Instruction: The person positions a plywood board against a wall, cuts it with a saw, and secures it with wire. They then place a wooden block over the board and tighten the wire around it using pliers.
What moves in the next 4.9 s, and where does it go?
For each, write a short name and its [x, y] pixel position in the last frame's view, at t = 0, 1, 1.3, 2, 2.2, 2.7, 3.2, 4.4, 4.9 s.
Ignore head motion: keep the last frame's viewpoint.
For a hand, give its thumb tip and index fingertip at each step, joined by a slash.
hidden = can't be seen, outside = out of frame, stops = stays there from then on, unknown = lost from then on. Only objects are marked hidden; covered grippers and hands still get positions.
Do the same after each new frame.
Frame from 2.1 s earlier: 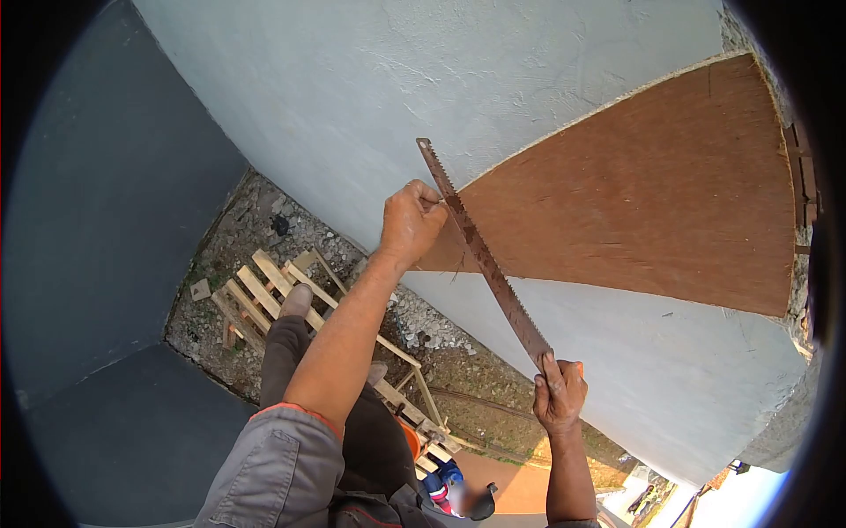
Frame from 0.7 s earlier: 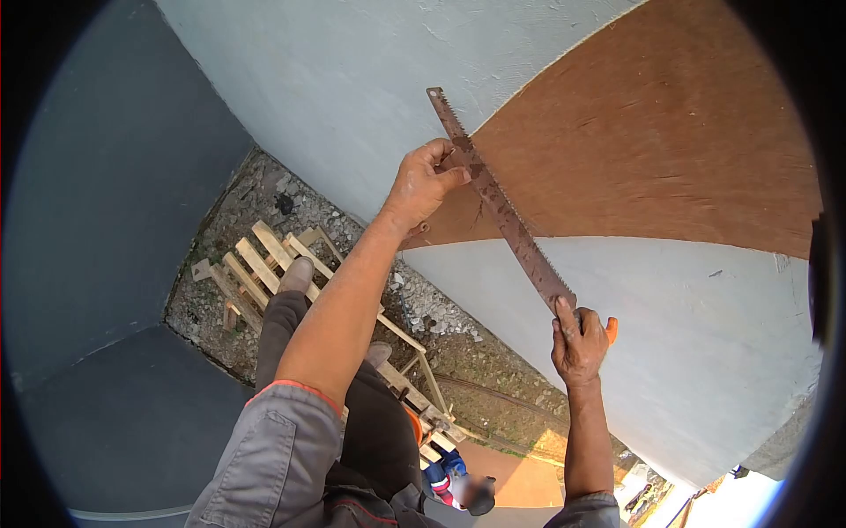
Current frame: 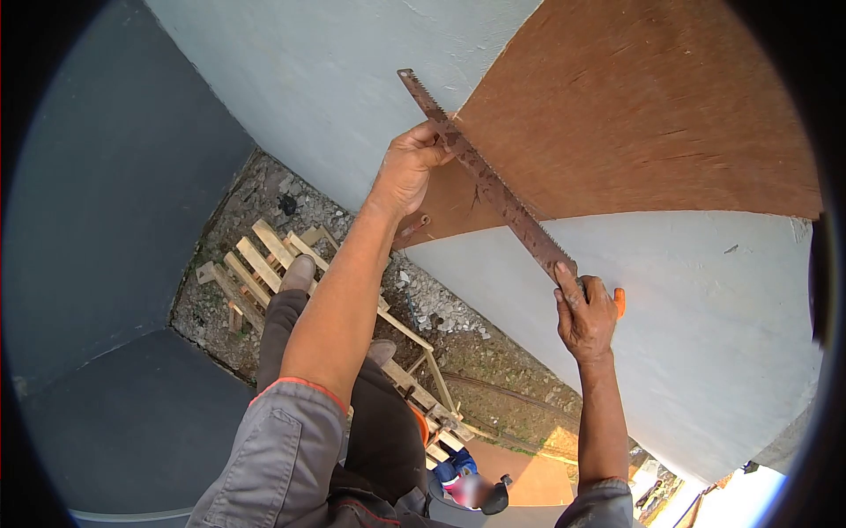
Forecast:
curved pruning saw with orange handle: [509, 207] [510, 218] [527, 234] [518, 218] [522, 237] [503, 195] [530, 250] [539, 251] [540, 257]
left hand: [451, 152]/[458, 125] [450, 158]/[457, 143] [467, 154]/[468, 143] [462, 144]/[461, 140] [460, 148]/[461, 142] [458, 153]/[460, 143] [459, 148]/[461, 139] [463, 146]/[458, 135] [463, 142]/[455, 129]
right hand: [559, 293]/[557, 266] [556, 301]/[555, 271] [572, 323]/[570, 297] [565, 296]/[566, 264] [569, 314]/[568, 284] [561, 278]/[559, 239] [574, 327]/[574, 294] [578, 319]/[582, 287] [595, 346]/[599, 319]

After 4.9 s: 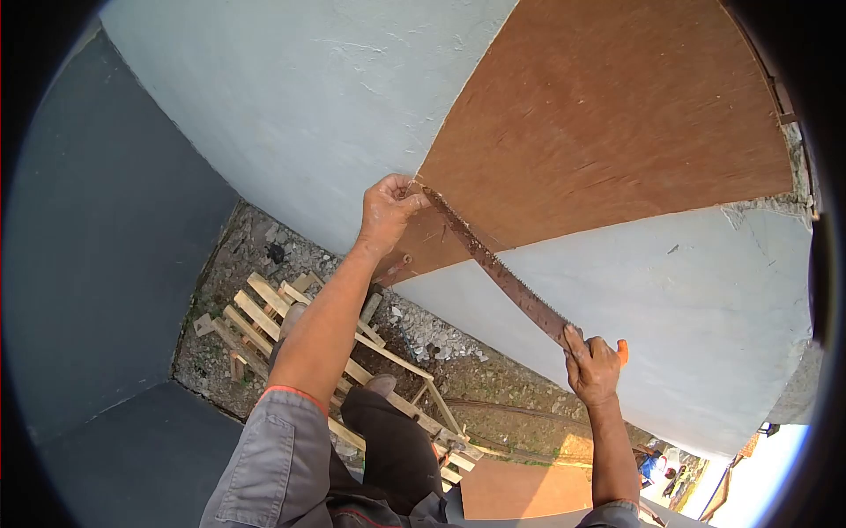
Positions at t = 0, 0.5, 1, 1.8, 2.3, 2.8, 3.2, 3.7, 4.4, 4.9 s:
curved pruning saw with orange handle: [509, 282] [517, 319] [458, 348] [351, 350] [467, 480] outside outside [426, 507] [453, 365] [447, 388]
long brown plywood board: [575, 145] [575, 145] [575, 145] [575, 145] [575, 145] [575, 145] [575, 145] [575, 145] [504, 173] [481, 171]
left hand: [428, 193]/[420, 182] [416, 197]/[417, 187] [399, 196]/[387, 183] [356, 199]/[343, 216] [487, 232]/[513, 208] [597, 166]/[643, 142] [599, 166]/[648, 145] [593, 166]/[648, 150] [580, 244]/[587, 246] [549, 236]/[546, 229]
right hand: [571, 352]/[569, 328] [557, 383]/[569, 346] [473, 440]/[487, 396] [365, 449]/[388, 401] [424, 506]/[438, 499] outside outside [374, 522]/[381, 520] [391, 393]/[430, 386] [394, 405]/[407, 396]

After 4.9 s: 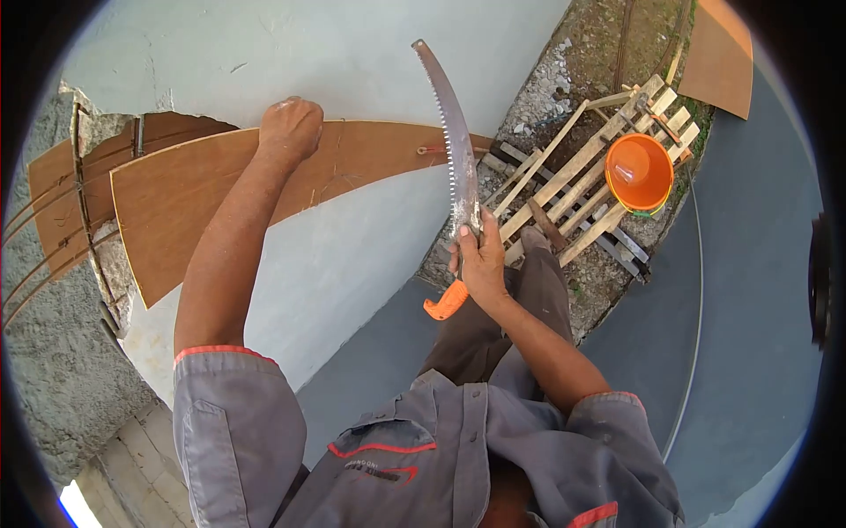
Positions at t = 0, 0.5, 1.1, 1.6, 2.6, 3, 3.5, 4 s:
curved pruning saw with orange handle: [461, 172] [519, 144] [370, 178] [347, 180] [343, 171] [344, 181] [350, 174] [342, 171]
left hand: [305, 123]/[302, 126] [307, 125]/[307, 130] [307, 129]/[304, 133] [314, 129]/[307, 130] [318, 139]/[316, 135] [318, 133]/[314, 134] stops
right hand: [463, 229]/[470, 209] [505, 195]/[505, 187] [367, 223]/[385, 191] [340, 226]/[361, 195] [336, 219]/[355, 185] [338, 224]/[360, 195] [342, 218]/[364, 187] [339, 218]/[356, 184]

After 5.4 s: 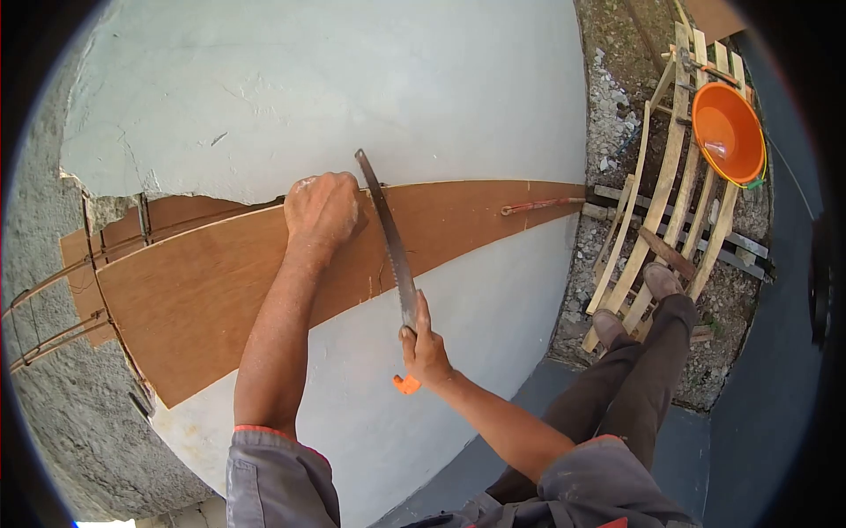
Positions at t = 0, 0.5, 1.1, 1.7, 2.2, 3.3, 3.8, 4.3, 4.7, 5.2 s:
curved pruning saw with orange handle: [400, 268] [408, 271] [416, 298] [416, 296] [418, 273] [412, 270] [414, 283] [414, 278] [423, 304] [431, 301]
right hand: [408, 331]/[424, 294] [417, 329]/[434, 291] [420, 358]/[439, 325] [421, 357]/[437, 321] [426, 335]/[436, 291] [429, 320]/[443, 277] [425, 335]/[441, 295] [430, 352]/[438, 310] [432, 355]/[444, 317] [452, 355]/[459, 308]

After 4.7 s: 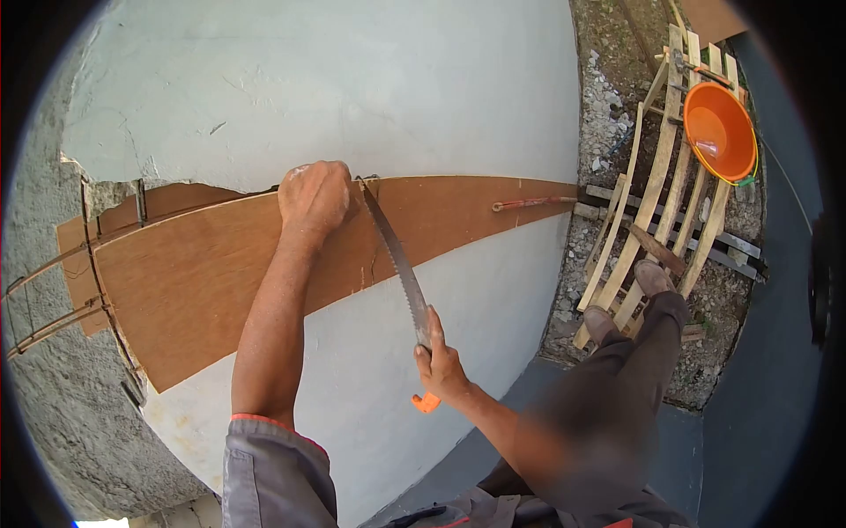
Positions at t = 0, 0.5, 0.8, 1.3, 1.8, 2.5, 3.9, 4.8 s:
curved pruning saw with orange handle: [414, 294] [421, 290] [443, 299] [472, 283] [502, 145] [469, 280] [459, 119] [396, 42]
long brown plywood board: [317, 251] [311, 252] [321, 248] [322, 244] [314, 246] [301, 257] [287, 253] [272, 255]
left hand: [330, 184]/[331, 187] [332, 183]/[334, 188] [338, 181]/[339, 184] [344, 184]/[346, 191] [338, 189]/[337, 186] [303, 197]/[307, 195] [300, 185]/[305, 187] [299, 190]/[302, 193]
right hand: [422, 346]/[435, 307] [442, 345]/[449, 297] [456, 350]/[469, 290] [492, 323]/[485, 296] [523, 133]/[530, 143] [469, 356]/[482, 348] [488, 113]/[530, 121] outside

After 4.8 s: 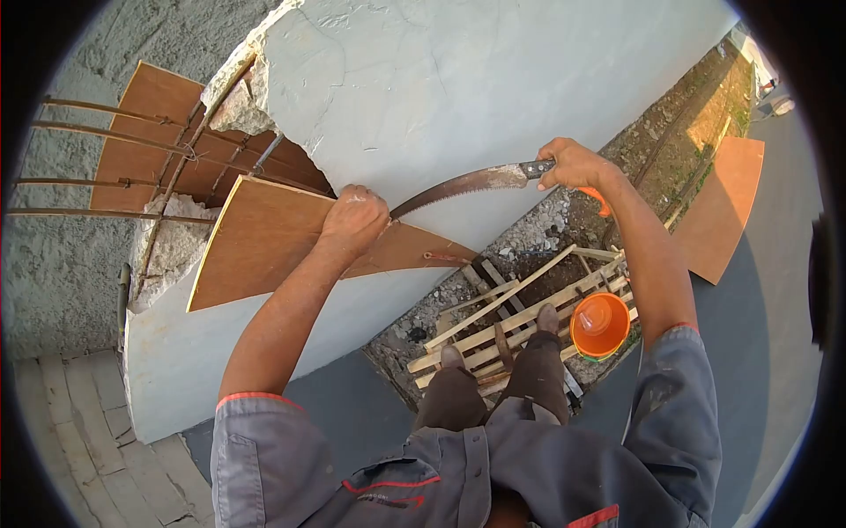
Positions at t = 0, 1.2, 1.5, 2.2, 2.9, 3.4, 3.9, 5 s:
curved pruning saw with orange handle: [496, 177] [671, 279] [640, 293] [618, 291] [618, 284] stops
long brown plywood board: [317, 240] [406, 240] [417, 243] [373, 249] [383, 234] [310, 248] [306, 243] [332, 250]
left hand: [369, 217]/[368, 218] [350, 216]/[351, 216] [337, 215]/[330, 216] [293, 209]/[282, 207] [357, 214]/[357, 211] [352, 305]/[347, 307] [345, 273]/[350, 271] [350, 228]/[349, 224]
right hand: [545, 188]/[543, 164] [668, 307]/[673, 307] [648, 313]/[653, 309] [630, 313]/[634, 308] [597, 262]/[597, 252] [408, 227]/[406, 237] [397, 222]/[393, 233] [394, 231]/[392, 239]

